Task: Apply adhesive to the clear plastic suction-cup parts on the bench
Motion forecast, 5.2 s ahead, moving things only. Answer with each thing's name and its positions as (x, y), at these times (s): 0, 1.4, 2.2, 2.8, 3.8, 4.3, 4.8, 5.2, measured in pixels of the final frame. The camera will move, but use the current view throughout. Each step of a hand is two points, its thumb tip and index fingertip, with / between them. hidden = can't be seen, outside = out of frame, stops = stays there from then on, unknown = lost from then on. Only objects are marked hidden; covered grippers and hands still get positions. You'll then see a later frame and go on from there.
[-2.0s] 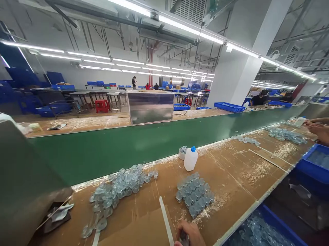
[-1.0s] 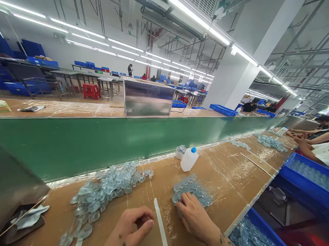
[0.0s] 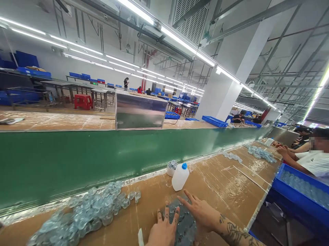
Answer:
neat batch of clear suction cups: (182, 222) (166, 206) (145, 169) (139, 157) (146, 161) stops
loose pile of clear suction cups: (85, 215) (85, 215) (85, 215) (85, 215) (85, 215) (98, 213) (90, 236) (82, 241)
left hand: (164, 235)/(178, 207) (158, 229)/(168, 192) (142, 182)/(153, 165) (140, 166)/(142, 153) (144, 158)/(141, 152) (120, 185)/(122, 183) (125, 202)/(123, 203) (76, 206)/(84, 199)
right hand: (196, 231)/(177, 198) (171, 228)/(171, 188) (149, 183)/(154, 164) (143, 163)/(145, 153) (147, 176)/(144, 174) (118, 185)/(118, 180) (123, 197)/(120, 193) (121, 198)/(120, 193)

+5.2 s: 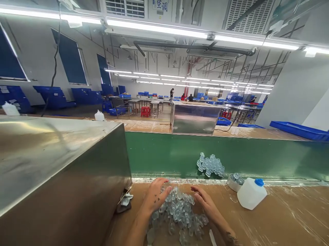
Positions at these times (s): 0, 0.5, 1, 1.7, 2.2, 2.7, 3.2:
loose pile of clear suction cups: (177, 210) (173, 211) (173, 211) (170, 212) (176, 224) (177, 216) (174, 214)
right hand: (195, 192)/(189, 187) outside (190, 235)/(188, 238) (161, 191)/(155, 187) unknown

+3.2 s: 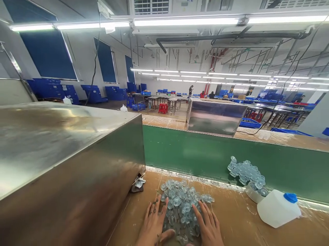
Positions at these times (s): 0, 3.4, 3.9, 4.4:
loose pile of clear suction cups: (181, 206) (189, 207) stops
single clear suction cup: hidden (162, 224) outside outside
left hand: (173, 228)/(168, 200) (164, 226)/(163, 219) outside/(174, 244) outside

